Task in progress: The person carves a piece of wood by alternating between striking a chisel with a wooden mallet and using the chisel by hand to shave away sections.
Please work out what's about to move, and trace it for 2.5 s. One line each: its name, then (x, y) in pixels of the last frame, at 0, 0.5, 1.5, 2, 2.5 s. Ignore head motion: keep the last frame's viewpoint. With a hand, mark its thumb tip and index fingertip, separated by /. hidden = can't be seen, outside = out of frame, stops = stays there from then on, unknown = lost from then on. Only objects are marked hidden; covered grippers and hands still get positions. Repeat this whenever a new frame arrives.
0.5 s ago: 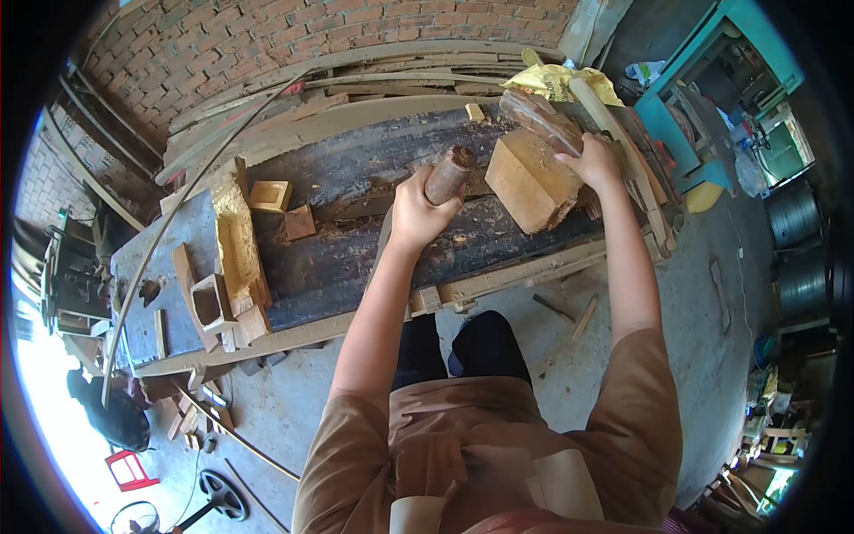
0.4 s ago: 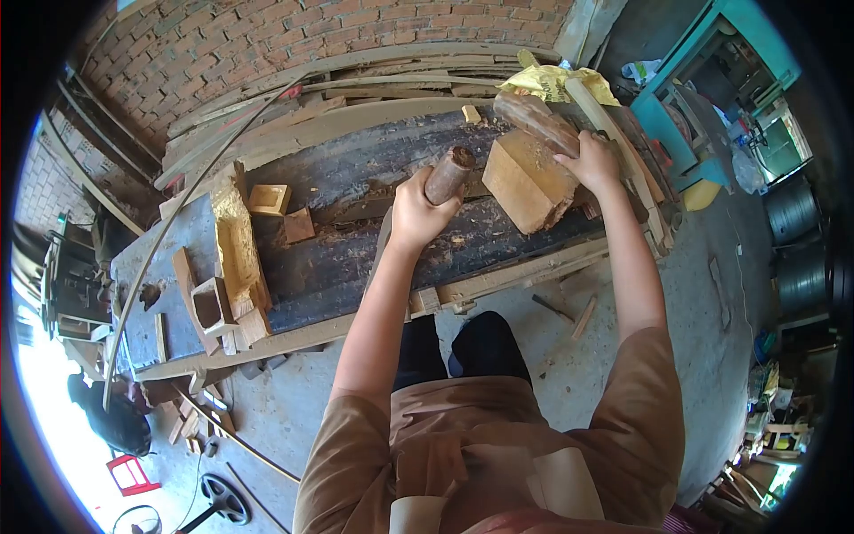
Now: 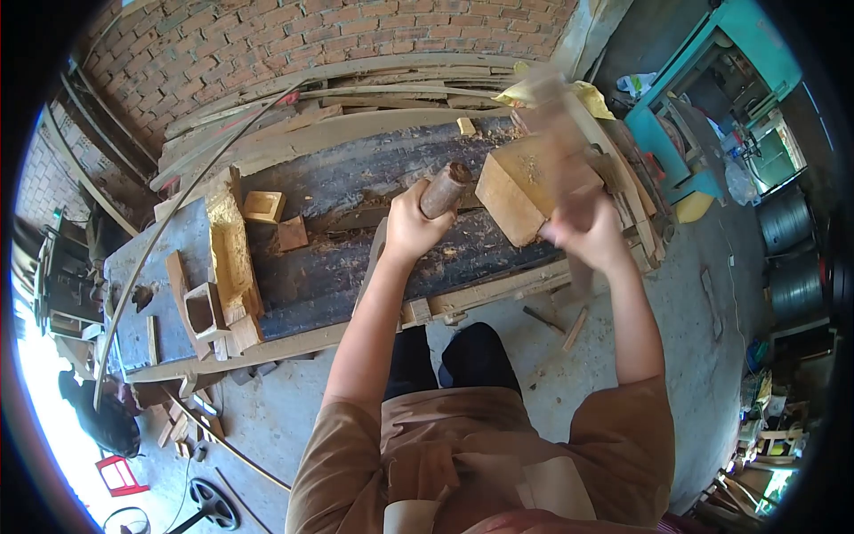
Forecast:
wooden mallet: (562, 150) (527, 197) (600, 190) (564, 111) (535, 125)
right hand: (549, 226)/(565, 200) (560, 256)/(574, 224) (546, 258)/(554, 245) (574, 148)/(602, 146) (535, 136)/(553, 124)

